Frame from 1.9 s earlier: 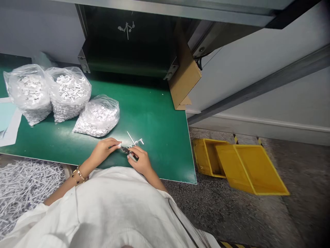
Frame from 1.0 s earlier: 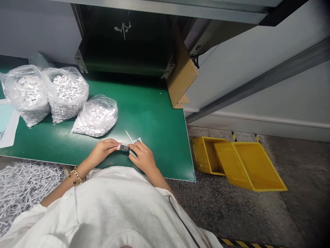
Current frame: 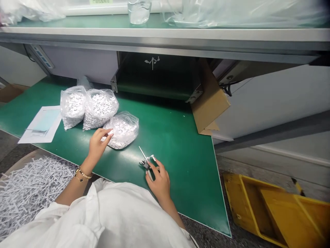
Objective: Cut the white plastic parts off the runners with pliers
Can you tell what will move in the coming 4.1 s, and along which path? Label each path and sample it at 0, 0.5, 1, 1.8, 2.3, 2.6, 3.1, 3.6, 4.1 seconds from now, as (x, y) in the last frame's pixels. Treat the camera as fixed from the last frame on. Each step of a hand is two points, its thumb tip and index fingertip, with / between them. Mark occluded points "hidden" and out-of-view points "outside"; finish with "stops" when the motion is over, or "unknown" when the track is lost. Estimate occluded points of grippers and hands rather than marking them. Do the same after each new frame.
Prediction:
black-handled cutting pliers: (148, 169) (144, 170) (145, 170) (155, 171) (158, 172) (158, 171) (156, 169) (150, 168) (150, 168)
white plastic runner: (146, 158) (146, 158) (146, 158) (151, 160) (154, 160) (146, 155) (145, 159) (146, 150) (149, 149)
small white plastic part: (111, 133) (101, 125) hidden hidden hidden hidden hidden hidden hidden
left hand: (112, 134)/(112, 130) (102, 127)/(102, 121) (79, 106)/(73, 99) (143, 162)/(143, 158) (148, 164)/(150, 163) (140, 164)/(144, 162) (139, 165)/(140, 161) (139, 159)/(137, 156) (140, 160)/(139, 157)
right hand: (149, 171)/(148, 162) (147, 172)/(144, 163) (147, 172)/(144, 163) (155, 172)/(153, 168) (157, 172)/(156, 168) (156, 171)/(156, 167) (156, 171)/(155, 166) (150, 170)/(147, 164) (149, 170)/(146, 163)

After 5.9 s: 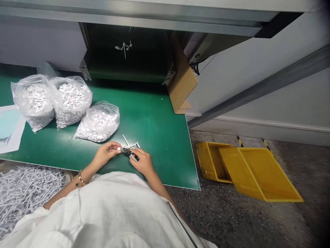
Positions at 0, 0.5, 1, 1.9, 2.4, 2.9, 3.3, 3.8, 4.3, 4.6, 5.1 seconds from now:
black-handled cutting pliers: (130, 154) (131, 154) (152, 153) (150, 151) (152, 150) (153, 150) (153, 150) (152, 150) (152, 150) (151, 149) (147, 151)
white plastic runner: (129, 145) (129, 145) (129, 145) (129, 145) (129, 145) (140, 144) (129, 141) (132, 139) (133, 143) (131, 142) (118, 143)
small white plastic part: (120, 149) (121, 150) (96, 122) (96, 115) hidden hidden hidden hidden hidden hidden hidden
left hand: (121, 151)/(120, 147) (122, 151)/(121, 148) (97, 125)/(97, 119) (95, 117)/(97, 115) (112, 128)/(115, 126) (134, 147)/(137, 146) (124, 147)/(126, 140) (130, 149)/(132, 148) (129, 149)/(131, 146) (127, 146)/(129, 145) (121, 142)/(122, 140)
right hand: (132, 157)/(128, 152) (133, 156)/(129, 152) (148, 153)/(149, 149) (147, 151)/(147, 147) (148, 150)/(149, 146) (149, 150)/(150, 146) (149, 150)/(150, 146) (149, 150)/(150, 146) (148, 150)/(149, 146) (148, 150)/(148, 146) (144, 151)/(144, 147)

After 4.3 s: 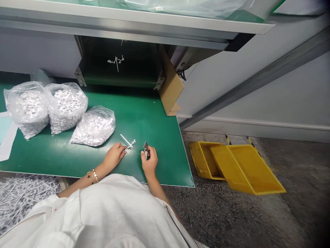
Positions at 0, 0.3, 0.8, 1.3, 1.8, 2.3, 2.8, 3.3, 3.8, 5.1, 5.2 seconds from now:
black-handled cutting pliers: (147, 151) (147, 150) (143, 152) (129, 154) stops
white plastic runner: (129, 145) (127, 144) (115, 145) (120, 151) (120, 150) (120, 150) (121, 149) (121, 149) (120, 149) (129, 146) (129, 146)
left hand: (126, 151)/(127, 148) (124, 148)/(125, 147) (117, 145)/(118, 142) (119, 147)/(121, 143) (120, 147)/(122, 143) (121, 148)/(122, 143) (121, 147)/(122, 143) (120, 148)/(122, 143) (121, 149)/(122, 144) (119, 148)/(119, 143) (118, 148)/(118, 143)
right hand: (144, 151)/(144, 147) (144, 151)/(144, 147) (140, 153)/(140, 148) (129, 156)/(127, 150) stops

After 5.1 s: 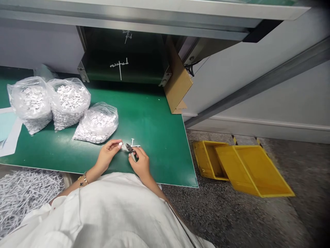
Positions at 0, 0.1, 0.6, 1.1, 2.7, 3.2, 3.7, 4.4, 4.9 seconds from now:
black-handled cutting pliers: (132, 152) (131, 153) (134, 155) (147, 153) (150, 152) hidden hidden (142, 162) (138, 157)
white plastic runner: (119, 65) (119, 65) (119, 65) (119, 65) (119, 65) (119, 65) (119, 65) (119, 65) (143, 93)
small white plastic part: (120, 144) (120, 144) (110, 137) (53, 92) hidden hidden hidden hidden hidden
left hand: (122, 146)/(121, 141) (121, 146)/(121, 141) (110, 137)/(111, 133) (57, 94)/(51, 89) unknown
right hand: (131, 155)/(129, 150) (130, 156)/(129, 150) (133, 156)/(131, 151) (143, 154)/(144, 150) (144, 154)/(146, 149) unknown

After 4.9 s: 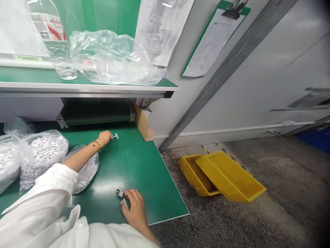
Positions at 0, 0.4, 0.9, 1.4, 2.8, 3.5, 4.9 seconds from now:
black-handled cutting pliers: (123, 198) (125, 198) (121, 201) (116, 207) (116, 206) (116, 205) (113, 205)
white plastic runner: (114, 136) (121, 168) (110, 178) (110, 187) (111, 190) (111, 191) (115, 190)
small white plastic part: hidden hidden (104, 190) (102, 203) stops
left hand: (112, 138)/(110, 137) (113, 171)/(117, 167) (104, 190)/(107, 187) (100, 206)/(106, 199) (100, 204)/(106, 197) (101, 206)/(106, 200) (102, 205)/(105, 200)
right hand: (125, 202)/(122, 194) (125, 202)/(123, 195) (122, 205)/(120, 197) (116, 209)/(112, 200) stops

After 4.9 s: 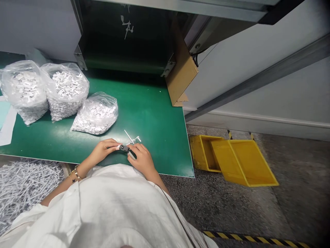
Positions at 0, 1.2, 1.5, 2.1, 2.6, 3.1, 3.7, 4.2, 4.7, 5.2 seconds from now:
black-handled cutting pliers: (128, 151) (127, 150) (126, 149) (134, 144) (128, 158) (128, 158) (130, 158) (139, 155) (135, 146) (132, 147)
white plastic runner: (133, 141) (133, 141) (133, 141) (133, 141) (133, 141) (133, 141) (133, 141) (133, 138) (124, 137) (122, 136)
small white plastic part: (119, 147) (118, 145) (117, 145) (114, 143) (113, 138) (45, 95) hidden hidden hidden hidden
left hand: (119, 148)/(122, 146) (118, 146)/(122, 143) (117, 146)/(121, 143) (115, 145)/(117, 141) (112, 139)/(115, 134) (50, 101)/(44, 91) (107, 122)/(109, 118) (132, 141)/(135, 140) (124, 137)/(124, 133) (126, 139)/(125, 138)
right hand: (130, 153)/(126, 147) (129, 152)/(126, 147) (128, 152)/(124, 146) (132, 148)/(130, 146) (129, 159)/(126, 156) (129, 158)/(125, 155) (131, 158)/(128, 155) (137, 155)/(135, 151) (135, 149)/(133, 145) (133, 149)/(131, 143)

